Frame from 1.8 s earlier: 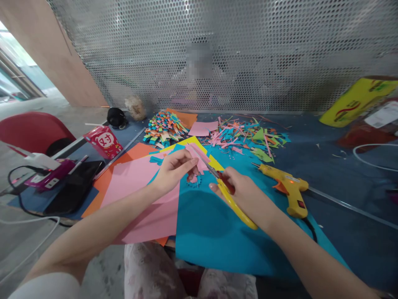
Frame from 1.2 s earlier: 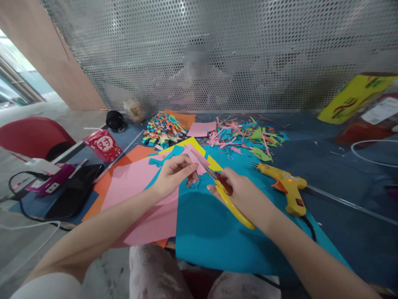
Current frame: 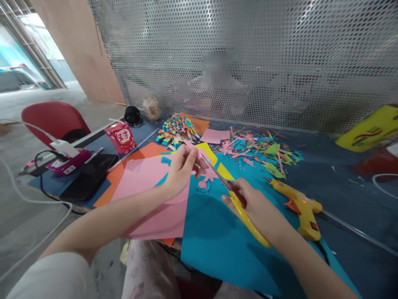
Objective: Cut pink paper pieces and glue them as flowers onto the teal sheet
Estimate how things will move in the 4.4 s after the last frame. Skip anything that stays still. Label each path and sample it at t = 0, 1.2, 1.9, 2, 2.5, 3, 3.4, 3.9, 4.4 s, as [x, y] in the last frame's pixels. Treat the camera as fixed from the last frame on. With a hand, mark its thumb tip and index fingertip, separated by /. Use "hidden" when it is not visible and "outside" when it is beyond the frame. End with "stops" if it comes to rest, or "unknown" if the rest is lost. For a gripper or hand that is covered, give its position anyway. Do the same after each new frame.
small pink paper strip: [193, 149] [205, 157] stops
left hand: [200, 147]/[193, 157] [210, 160]/[209, 167] [212, 161]/[208, 168] [212, 161]/[208, 168] [212, 161]/[207, 168] [213, 163]/[205, 170] [211, 159]/[205, 172] [212, 160]/[205, 172] [213, 163]/[206, 176]

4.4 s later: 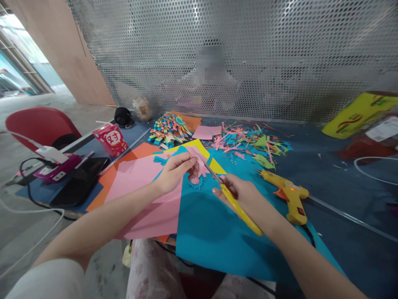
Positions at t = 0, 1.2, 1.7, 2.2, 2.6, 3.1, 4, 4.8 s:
yellow-handled scissors: [225, 189] [226, 189] [226, 189] [225, 190] [231, 182] [231, 179] [229, 179] [230, 172]
small pink paper strip: [193, 154] [194, 154] [195, 155] [196, 156] [193, 168] hidden hidden hidden
left hand: [201, 158]/[195, 171] [199, 156]/[193, 167] [199, 158]/[194, 169] [201, 161]/[195, 172] [193, 171]/[185, 176] [188, 172]/[183, 168] [202, 178]/[205, 168] [215, 148]/[213, 145]
right hand: [210, 188]/[228, 193] [210, 188]/[227, 193] [210, 189]/[227, 194] [211, 189]/[225, 193] [216, 179]/[232, 186] [219, 175]/[234, 181] [221, 174]/[232, 180] [224, 169]/[233, 175]

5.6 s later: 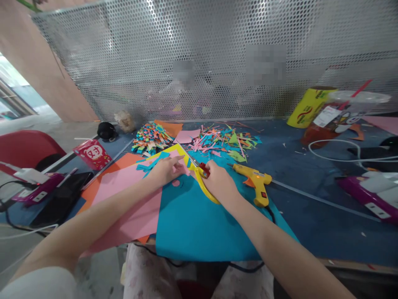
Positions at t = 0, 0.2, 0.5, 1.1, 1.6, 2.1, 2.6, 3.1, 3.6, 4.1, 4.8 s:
yellow-handled scissors: [198, 172] [197, 173] [197, 173] [199, 174] [205, 168] [200, 174] [207, 169] [199, 179] stops
long pink paper strip: hidden hidden [179, 171] [189, 178] [191, 175] [189, 177] [181, 172] [155, 142] [163, 146] stops
left hand: [182, 171]/[184, 160] [181, 170]/[184, 160] [180, 166]/[178, 155] [187, 184]/[189, 170] [187, 182]/[185, 182] [185, 182]/[188, 183] [182, 172]/[180, 173] [162, 145]/[161, 151] [171, 150]/[168, 159] stops
right hand: [193, 171]/[203, 173] [192, 172]/[202, 173] [192, 172]/[202, 173] [190, 177]/[198, 169] [199, 159]/[205, 164] [188, 173]/[200, 166] [191, 172]/[202, 167] [184, 184]/[194, 180] [180, 183]/[193, 182] stops

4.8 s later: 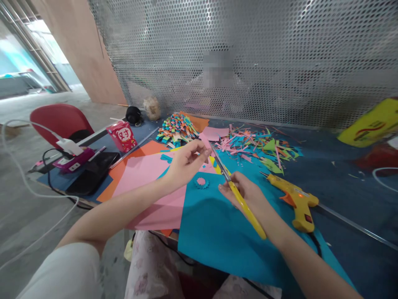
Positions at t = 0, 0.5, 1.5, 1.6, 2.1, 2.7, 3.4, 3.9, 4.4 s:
long pink paper strip: [206, 142] [206, 142] [205, 143] [205, 143] [206, 146] [208, 149] stops

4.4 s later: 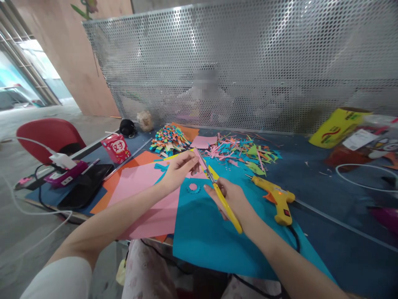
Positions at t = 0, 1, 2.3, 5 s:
yellow-handled scissors: [218, 189] [233, 175] [236, 170] hidden
long pink paper strip: [199, 158] [223, 184] stops
left hand: [202, 158]/[196, 165] [181, 175]/[178, 179] [197, 171]/[199, 159] [189, 166]/[187, 159]
right hand: [200, 185]/[216, 192] [218, 168]/[230, 178] [220, 161]/[227, 173] unknown

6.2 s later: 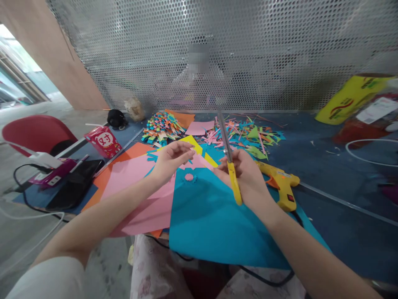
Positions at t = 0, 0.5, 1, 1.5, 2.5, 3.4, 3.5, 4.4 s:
yellow-handled scissors: [231, 166] [227, 167] [221, 175] [220, 178] [221, 180] [220, 179] [220, 178] [230, 162]
tiny pink paper piece: [193, 152] [198, 159] [192, 155] stops
left hand: [197, 154]/[192, 149] [198, 159]/[198, 159] [192, 153]/[185, 148] [192, 153]/[183, 147] [192, 153]/[182, 149] [194, 155]/[185, 150] [194, 155]/[185, 148] [192, 154]/[193, 148]
right hand: [211, 164]/[224, 162] [204, 171]/[221, 165] [203, 178]/[215, 177] [201, 181]/[215, 181] [200, 182]/[219, 183] [201, 179]/[219, 182] [201, 178]/[219, 182] [217, 162]/[232, 161]

